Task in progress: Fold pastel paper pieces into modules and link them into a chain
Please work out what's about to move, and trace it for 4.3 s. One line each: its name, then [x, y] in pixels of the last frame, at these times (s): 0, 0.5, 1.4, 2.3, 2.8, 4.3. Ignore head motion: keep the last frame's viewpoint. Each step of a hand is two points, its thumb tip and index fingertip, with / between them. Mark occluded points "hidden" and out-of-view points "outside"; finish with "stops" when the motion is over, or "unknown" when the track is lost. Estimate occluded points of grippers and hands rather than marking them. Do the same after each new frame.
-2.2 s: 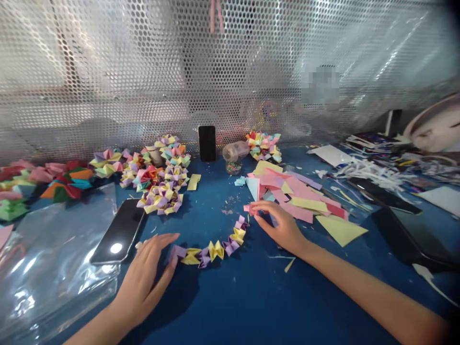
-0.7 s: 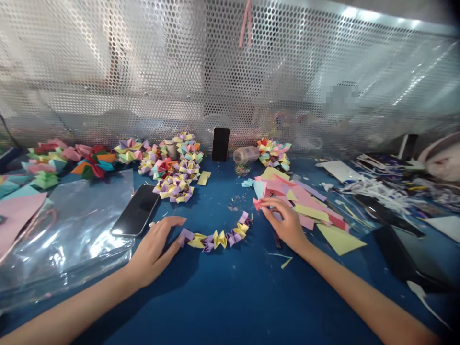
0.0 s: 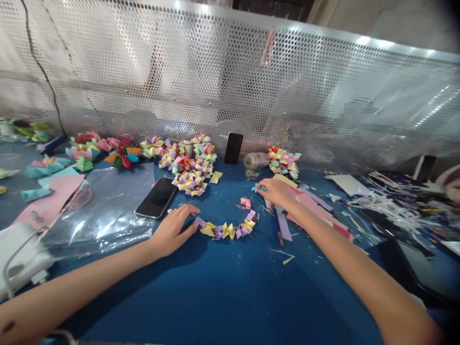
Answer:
purple and yellow paper module chain: [208, 229] [206, 229] [237, 223] [236, 236] [238, 230] [232, 226]
left hand: [197, 222]/[201, 214] [199, 233]/[204, 220] [232, 228]/[225, 225] [249, 257]/[241, 240] [238, 236]/[233, 234] [230, 231]/[231, 222]
right hand: [261, 189]/[257, 189] [217, 238]/[212, 222] [253, 211]/[238, 218] [243, 229]/[241, 229] [241, 236]/[242, 231] [241, 233]/[234, 229]

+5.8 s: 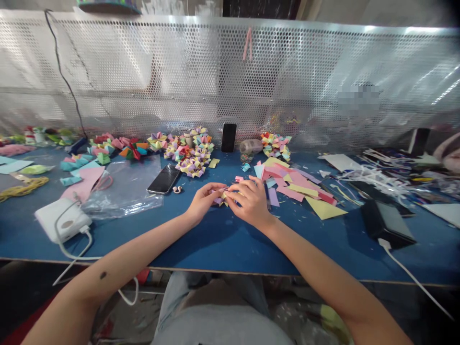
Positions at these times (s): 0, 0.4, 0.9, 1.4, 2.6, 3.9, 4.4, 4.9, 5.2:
purple and yellow paper module chain: [224, 194] [226, 193] [233, 194] [224, 189] [224, 184] [227, 184] [226, 188] [226, 185] [211, 182]
left hand: [225, 190]/[226, 187] [228, 196]/[230, 188] [229, 198]/[229, 192] [219, 184]/[222, 183] [221, 184]/[222, 183] [222, 191]/[224, 180] [221, 190]/[222, 186] [219, 182]/[221, 183] [215, 178]/[214, 177]
right hand: [229, 195]/[226, 196] [233, 191]/[229, 193] [230, 194]/[235, 185] [223, 199]/[231, 177] [229, 194]/[229, 187] [229, 193]/[230, 182] [229, 193]/[229, 189] [231, 189]/[232, 189] [225, 194]/[223, 189]

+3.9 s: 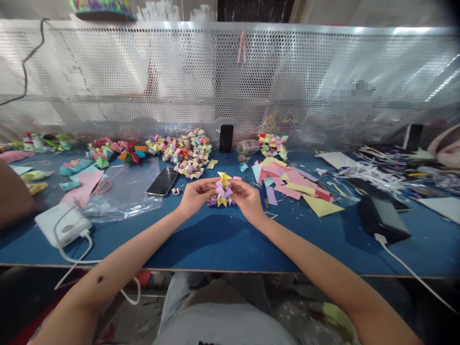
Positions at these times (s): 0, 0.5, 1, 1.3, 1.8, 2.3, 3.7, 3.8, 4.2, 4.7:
purple and yellow paper module chain: [224, 184] [223, 188] [224, 185] [209, 182] [198, 177] [239, 144] [240, 156] [240, 156] [241, 154] [244, 154]
left hand: [220, 191]/[221, 180] [218, 190]/[220, 186] [216, 182]/[219, 183] [212, 179]/[211, 177] [202, 180]/[205, 176] [239, 146]/[237, 143] [240, 153]/[244, 152] [240, 153]/[244, 152] [241, 151]/[243, 152] [245, 153]/[247, 153]
right hand: [226, 193]/[227, 182] [226, 193]/[226, 189] [228, 189]/[229, 189] [223, 194]/[221, 189] [213, 192]/[210, 183] [248, 146]/[243, 144] [243, 158]/[240, 154] [243, 158]/[240, 155] [244, 155]/[242, 156] [248, 153]/[250, 154]

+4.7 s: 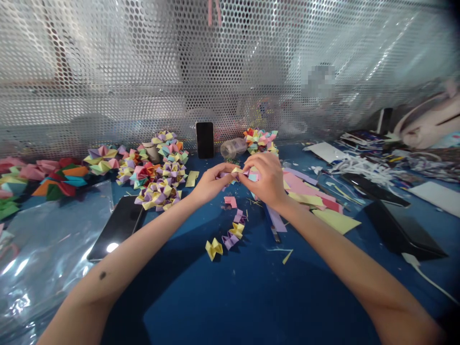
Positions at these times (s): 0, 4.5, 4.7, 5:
purple and yellow paper module chain: [236, 173] [269, 244] [214, 202] [214, 221]
left hand: [238, 173]/[240, 170] [263, 225]/[274, 229] [216, 199]/[218, 194] [215, 214]/[211, 207]

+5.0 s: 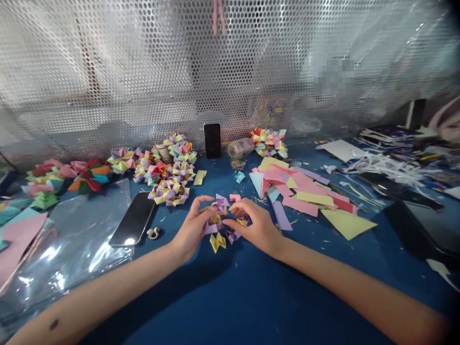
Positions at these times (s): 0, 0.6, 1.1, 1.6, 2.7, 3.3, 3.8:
purple and yellow paper module chain: [216, 215] [226, 217] [224, 219] [223, 210] [202, 208] [208, 211] [209, 210]
left hand: [217, 208]/[214, 202] [216, 214]/[217, 204] [214, 214]/[216, 215] [223, 228]/[213, 197] [207, 211]/[201, 209] [211, 214]/[206, 212] [212, 214]/[208, 211]
right hand: [226, 224]/[230, 215] [230, 211]/[227, 205] [230, 216]/[228, 217] [235, 209]/[230, 209] unknown

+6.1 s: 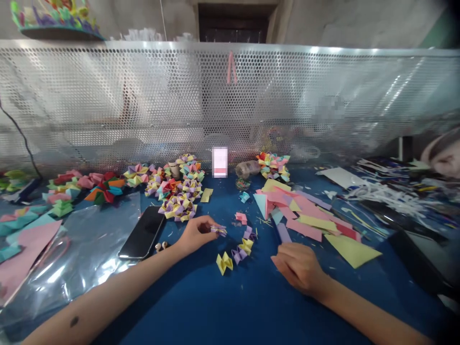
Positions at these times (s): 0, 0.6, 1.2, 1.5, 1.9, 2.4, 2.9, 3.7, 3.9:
yellow folded paper module: [224, 263] [224, 263] [224, 263] [223, 260] [223, 259] [221, 261] [232, 252] [247, 227] [242, 228]
left hand: [219, 234]/[217, 231] [215, 236]/[219, 235] [215, 232]/[218, 227] [214, 229]/[217, 222] [214, 221]/[218, 219] [223, 237]/[222, 223] [224, 244]/[227, 233] [219, 228]/[223, 230] [221, 231]/[222, 222]
right hand: [275, 256]/[287, 273] [246, 256]/[253, 269] [229, 273]/[222, 249] [232, 266]/[226, 251] [230, 267]/[222, 248] [228, 272]/[217, 257] [235, 260]/[231, 247] [246, 232]/[249, 227] [243, 231]/[242, 223]

